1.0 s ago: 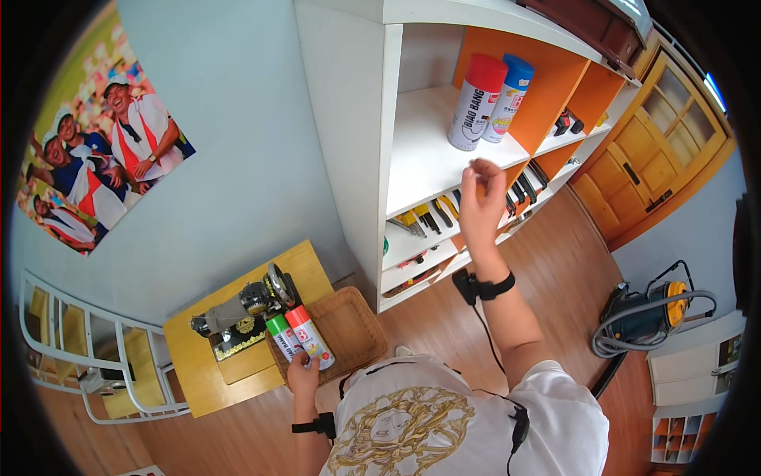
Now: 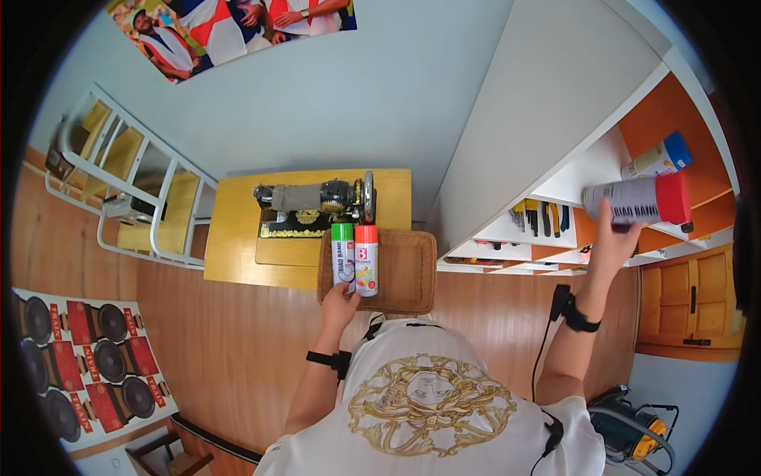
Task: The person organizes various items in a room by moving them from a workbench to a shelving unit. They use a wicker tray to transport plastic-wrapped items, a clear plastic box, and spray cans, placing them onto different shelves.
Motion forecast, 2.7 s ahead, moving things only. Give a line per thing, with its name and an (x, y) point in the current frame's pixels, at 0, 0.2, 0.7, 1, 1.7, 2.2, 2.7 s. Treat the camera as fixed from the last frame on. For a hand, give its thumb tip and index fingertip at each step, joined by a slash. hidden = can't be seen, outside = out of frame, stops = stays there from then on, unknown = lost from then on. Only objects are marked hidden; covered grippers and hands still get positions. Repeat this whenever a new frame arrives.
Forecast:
red-capped Biao Bang spray can: (636, 200) (607, 275) (419, 254) (399, 260) (393, 258) (390, 260) (387, 260)
left hand: (358, 295)/(348, 287) (360, 295)/(349, 286) (358, 289)/(350, 280) (344, 300)/(335, 292) (349, 298)/(339, 289) (365, 286)/(357, 278) (371, 286)/(361, 277)
right hand: (605, 200)/(621, 200) (565, 265)/(596, 253) (407, 280)/(426, 260) (390, 282)/(410, 273) (390, 282)/(412, 272) (539, 241)/(533, 240) (631, 166)/(648, 175)

